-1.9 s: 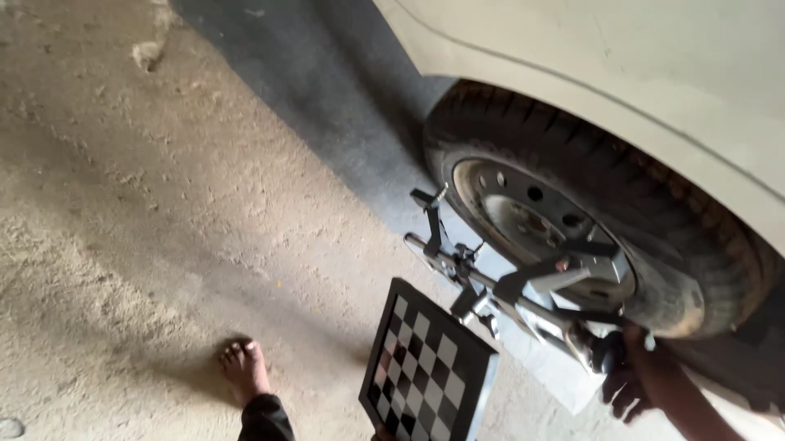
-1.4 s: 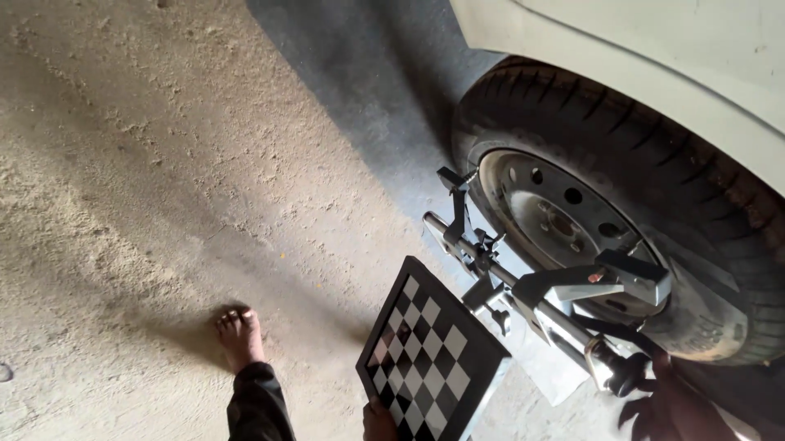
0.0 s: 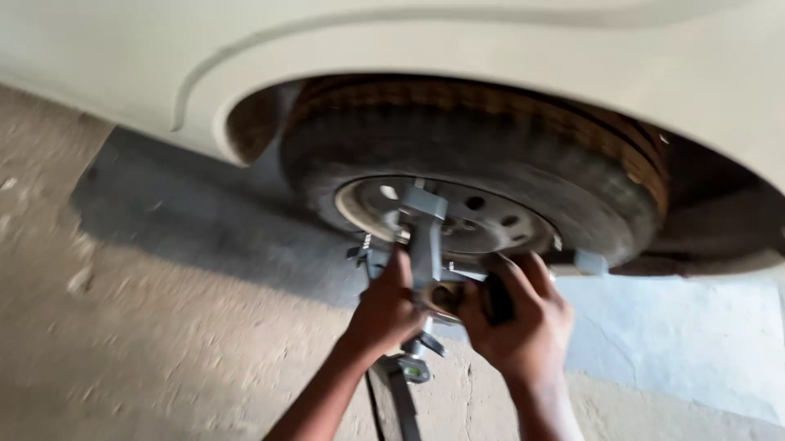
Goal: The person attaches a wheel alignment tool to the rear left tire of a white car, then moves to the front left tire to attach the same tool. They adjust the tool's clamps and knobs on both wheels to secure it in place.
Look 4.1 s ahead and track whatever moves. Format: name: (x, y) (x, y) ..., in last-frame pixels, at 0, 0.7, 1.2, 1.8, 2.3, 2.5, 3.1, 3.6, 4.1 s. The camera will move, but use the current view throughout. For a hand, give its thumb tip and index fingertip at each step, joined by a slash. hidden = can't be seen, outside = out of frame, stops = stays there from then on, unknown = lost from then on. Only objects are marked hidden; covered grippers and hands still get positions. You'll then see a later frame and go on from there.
wheel alignment clamp with checkerboard target: (421, 300) (434, 301) (416, 311) (425, 294) (415, 275) (411, 263) (426, 256) (470, 266) (495, 251)
left hand: (439, 296)/(410, 248) (448, 286)/(417, 230) (438, 279)/(416, 222) (473, 285)/(449, 206) (318, 228)/(333, 211) (313, 226)/(322, 213) (407, 135)/(373, 93) (514, 84)/(489, 47) (559, 194)/(508, 183)
right hand: (473, 283)/(487, 258) (633, 226)/(655, 196) (523, 278)/(532, 239) (511, 252)/(503, 244) (529, 253)/(524, 261) (524, 246)/(525, 256) (503, 213)/(502, 223) (521, 202)/(522, 208) (589, 270)/(589, 256)

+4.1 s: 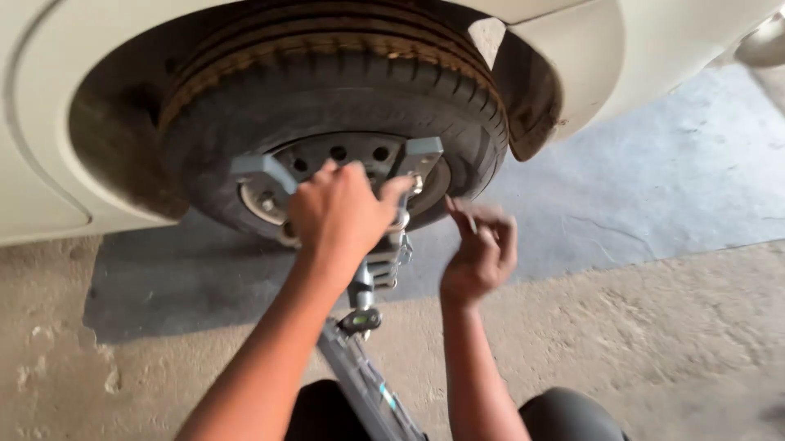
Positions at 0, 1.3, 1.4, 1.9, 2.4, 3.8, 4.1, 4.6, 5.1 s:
wheel alignment clamp with checkerboard target: (372, 251) (382, 209) (374, 214) (363, 258) (373, 262) (378, 223) (390, 226) (378, 225) (385, 221)
left hand: (401, 176)/(358, 188) (373, 170)/(360, 174) (375, 171)/(363, 176) (401, 194)/(386, 194) (405, 194)/(394, 190) (355, 307)/(372, 304) (364, 303)/(376, 293) stops
right hand: (482, 225)/(474, 213) (446, 217)/(441, 209) (463, 218)/(463, 212) (445, 103)/(487, 51) (427, 315)/(418, 291) (388, 276)/(392, 273) (385, 275)/(390, 271) (389, 267)/(392, 258) (380, 260)/(382, 253)

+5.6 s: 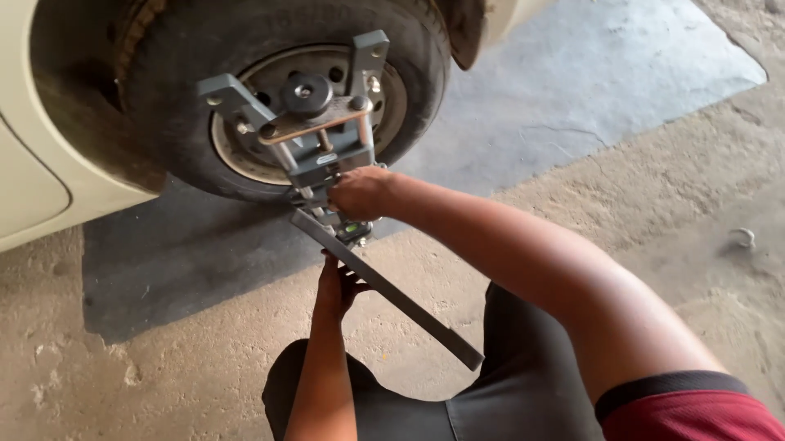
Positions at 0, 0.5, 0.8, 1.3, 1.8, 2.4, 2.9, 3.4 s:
left hand: (327, 252)/(347, 248) (336, 253)/(349, 251) (337, 254)/(348, 251) (337, 254)/(348, 252) (337, 253)/(348, 252) (332, 255)/(345, 249) (331, 248)/(349, 243) (314, 269)/(322, 267)
right hand: (339, 207)/(348, 208) (328, 203)/(341, 209) (334, 201)/(339, 208) (334, 204)/(347, 210) (326, 204)/(346, 208) (330, 193)/(342, 204) (330, 196)/(336, 200) (327, 209)/(344, 205)

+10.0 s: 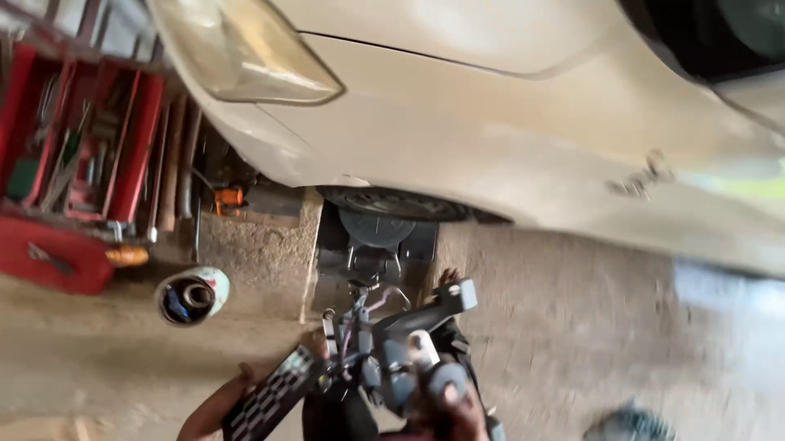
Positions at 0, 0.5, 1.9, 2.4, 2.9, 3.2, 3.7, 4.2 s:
wheel alignment clamp with checkerboard target and cord: (362, 361) (490, 263) (519, 221) (520, 225) (515, 218) (507, 216) (505, 217) (501, 218)
left hand: (243, 378)/(267, 386) (488, 325)/(515, 324) (506, 284)/(517, 274) (501, 286)/(510, 277) (504, 280)/(511, 271) stops
right hand: (452, 393)/(430, 380) (539, 284)/(535, 269) (558, 220)/(558, 213) (587, 215)/(589, 213) (559, 222)/(563, 201) (553, 217)/(554, 199) (547, 211)/(549, 201) (524, 213)/(533, 206)

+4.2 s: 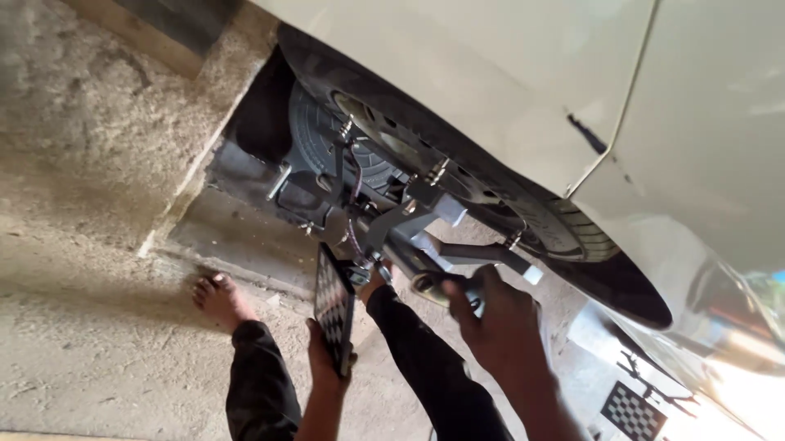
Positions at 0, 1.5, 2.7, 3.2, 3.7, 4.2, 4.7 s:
wheel alignment clamp with checkerboard target and cord: (386, 235) (399, 250) (399, 240) (402, 242) (414, 237) (412, 226) (403, 215)
left hand: (308, 321)/(338, 325) (311, 336)/(341, 334) (311, 321)/(341, 325) (313, 318)/(343, 322) (326, 315)/(356, 316) (325, 310)/(358, 319) (321, 303)/(352, 310)
right hand: (445, 295)/(473, 287) (510, 231)/(462, 187) (576, 322)/(565, 314) (552, 260)/(542, 255) (544, 311)/(542, 279) (524, 269)/(498, 258) (457, 280)/(481, 247)

